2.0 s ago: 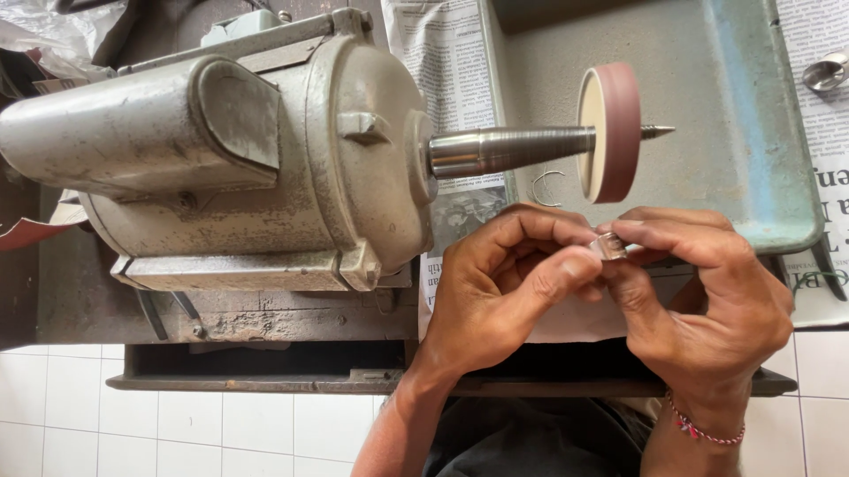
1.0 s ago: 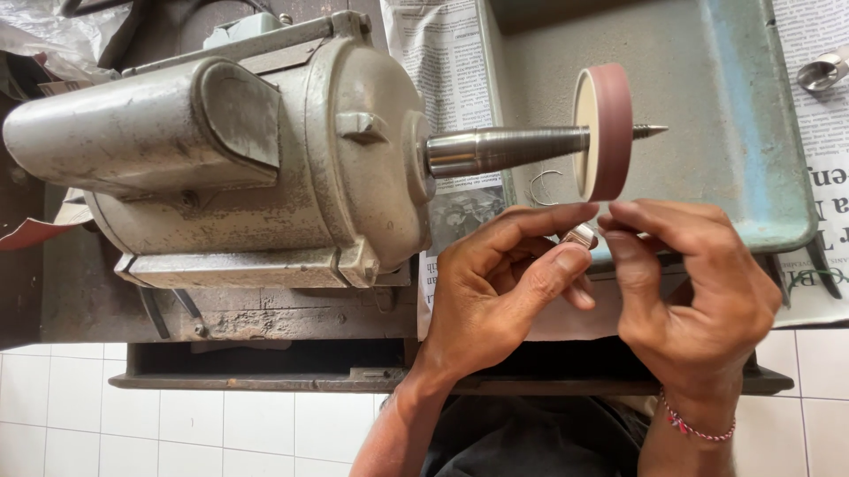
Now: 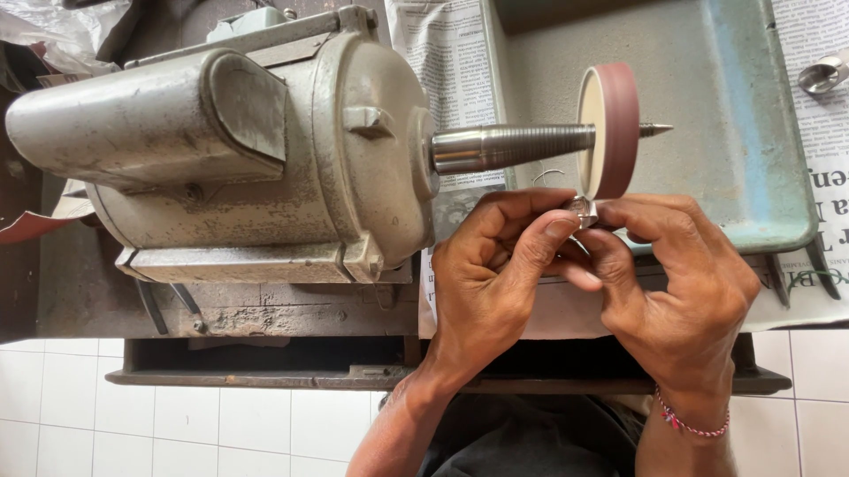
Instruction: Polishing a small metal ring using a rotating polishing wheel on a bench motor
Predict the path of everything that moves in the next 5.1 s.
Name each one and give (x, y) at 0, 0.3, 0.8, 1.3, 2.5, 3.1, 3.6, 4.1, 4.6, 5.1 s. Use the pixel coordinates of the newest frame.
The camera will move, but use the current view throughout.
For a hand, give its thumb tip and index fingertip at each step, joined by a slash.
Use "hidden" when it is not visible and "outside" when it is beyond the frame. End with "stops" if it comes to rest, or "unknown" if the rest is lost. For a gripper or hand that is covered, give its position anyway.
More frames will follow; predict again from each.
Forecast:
small silver ring: (584, 212) (578, 204) (581, 202) (582, 201) (578, 220) (577, 206) (582, 219) (586, 240) (587, 248) (591, 242)
left hand: (566, 221)/(570, 199) (559, 212)/(565, 194) (565, 208)/(570, 190) (564, 209)/(565, 188) (564, 237)/(565, 210) (561, 217)/(565, 196) (560, 230)/(571, 203) (573, 262)/(573, 216) (575, 267)/(569, 210) (583, 258)/(563, 203)
right hand: (600, 217)/(603, 214) (595, 211)/(598, 210) (603, 205)/(602, 208) (604, 202)/(600, 211) (602, 215)/(603, 211) (602, 212)/(602, 208) (601, 222)/(607, 224) (613, 228)/(627, 232) (613, 239)/(637, 240) (593, 268)/(633, 251)

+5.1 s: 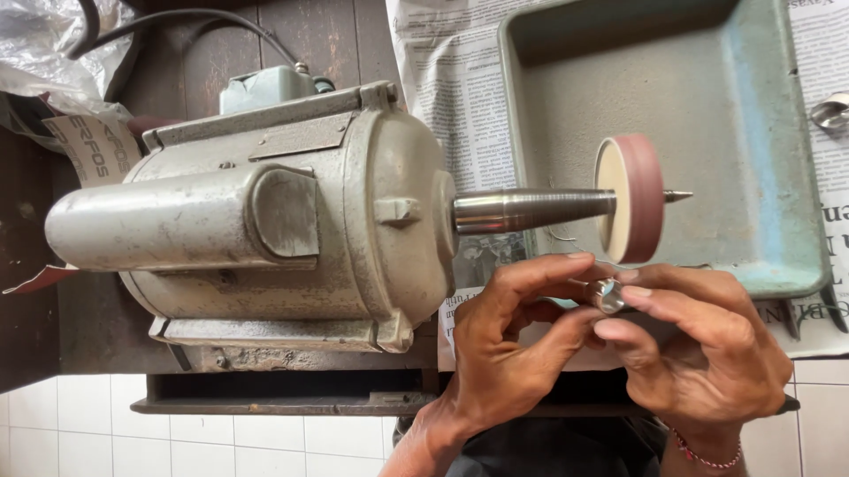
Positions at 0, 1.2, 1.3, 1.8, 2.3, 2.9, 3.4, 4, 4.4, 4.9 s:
small silver ring: (608, 295) (624, 304) (624, 304) (619, 299) (611, 298) (605, 299) (611, 302) (609, 287) (607, 266) (606, 262)
left hand: (600, 314)/(581, 264) (621, 327)/(607, 280) (621, 327)/(607, 281) (616, 324)/(603, 275) (616, 323)/(597, 274) (612, 319)/(592, 287) (617, 329)/(596, 288) (610, 314)/(602, 273) (607, 286)/(599, 248) (610, 277)/(603, 245)
right hand: (609, 318)/(649, 301) (650, 312)/(655, 286) (650, 311)/(655, 285) (645, 308)/(649, 282) (637, 298)/(637, 282) (632, 294)/(630, 281) (636, 312)/(631, 302) (632, 292)/(630, 287) (633, 269)/(641, 266) (644, 259)/(638, 263)

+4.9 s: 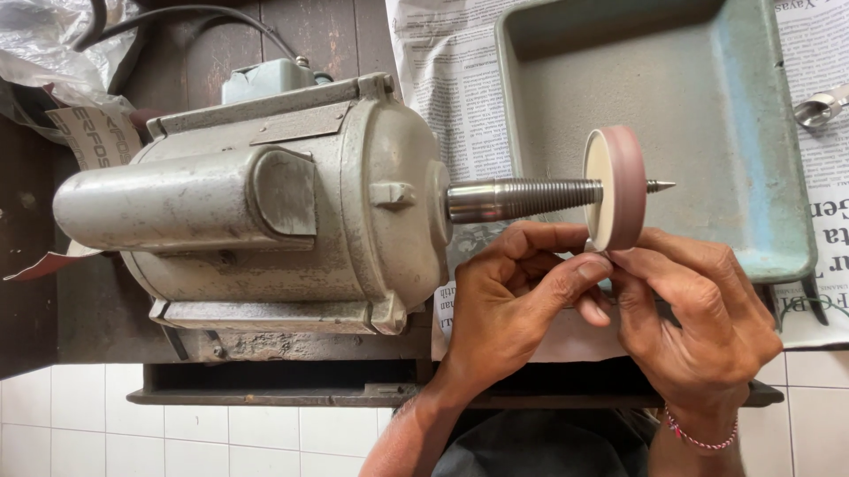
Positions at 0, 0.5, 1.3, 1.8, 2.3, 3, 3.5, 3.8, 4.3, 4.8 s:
small silver ring: (596, 249) (593, 244) (606, 267) (605, 257) (604, 253) (605, 265) (607, 259) (606, 255) (609, 255) (602, 260)
left hand: (599, 263)/(594, 234) (596, 257)/(595, 234) (594, 289)/(584, 254) (594, 274)/(590, 244) (597, 266)/(590, 242) (606, 293)/(584, 250) (606, 281)/(591, 251) (607, 275)/(592, 248) (607, 268)/(591, 249) (610, 283)/(586, 247)
right hand: (633, 246)/(626, 249) (635, 249)/(626, 249) (622, 276)/(627, 273) (621, 266)/(629, 256) (626, 259)/(631, 249) (625, 271)/(626, 261) (617, 261)/(631, 258) (623, 256)/(630, 253) (628, 260)/(633, 251) (626, 260)/(627, 258)

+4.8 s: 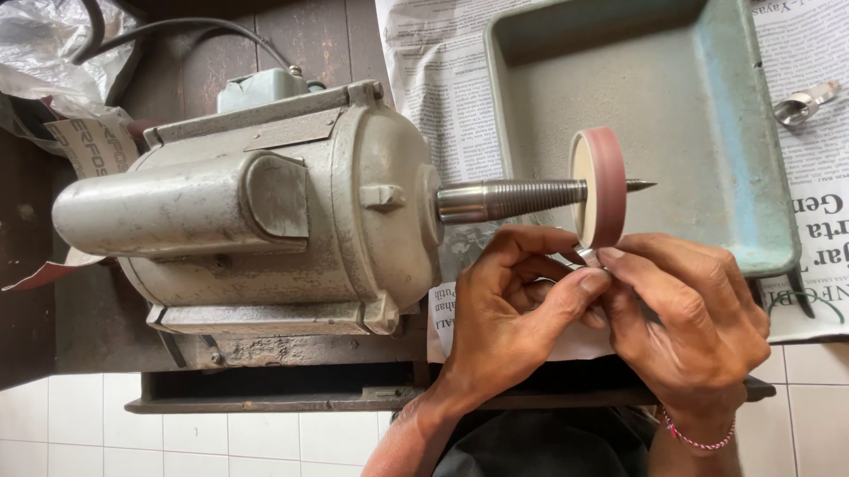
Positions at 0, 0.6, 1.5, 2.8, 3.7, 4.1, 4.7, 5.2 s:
left hand: (598, 280)/(575, 246) (596, 276)/(579, 253) (594, 262)/(580, 246) (608, 299)/(597, 264) (589, 275)/(586, 239) (588, 276)/(575, 256) (585, 280)/(582, 250) (579, 272)/(581, 251)
right hand: (614, 258)/(614, 255) (609, 259)/(614, 256) (625, 250)/(615, 247) (625, 285)/(625, 278) (618, 253)/(618, 255) (616, 271)/(642, 261) (620, 283)/(609, 271) (605, 268)/(616, 261)

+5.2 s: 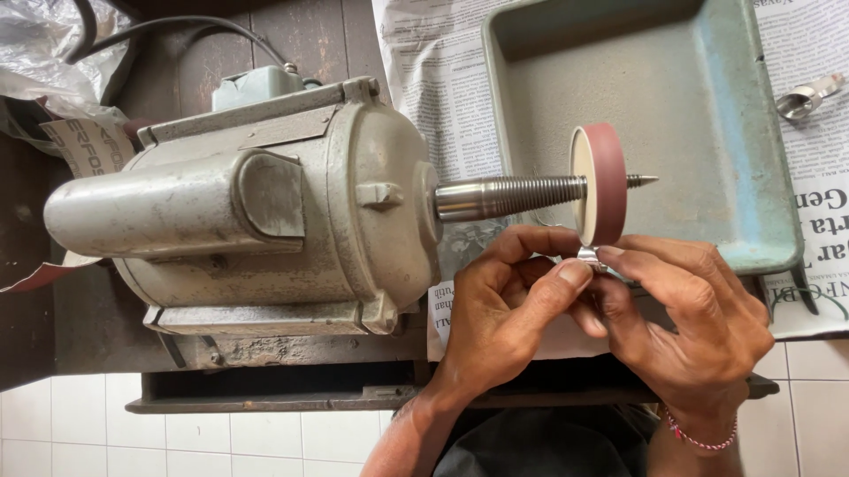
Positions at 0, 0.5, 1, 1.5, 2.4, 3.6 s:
small silver ring: (590, 257) (586, 248) (584, 243) (583, 239) (604, 257) (597, 248)
left hand: (579, 267)/(581, 246) (583, 258)/(585, 240) (584, 253)/(582, 233) (584, 249)/(584, 231) (596, 284)/(585, 253) (594, 262)/(584, 244)
right hand: (605, 263)/(616, 256) (613, 255)/(620, 248) (615, 248)/(619, 245) (614, 250)/(618, 240) (621, 275)/(621, 268) (625, 256)/(622, 239)

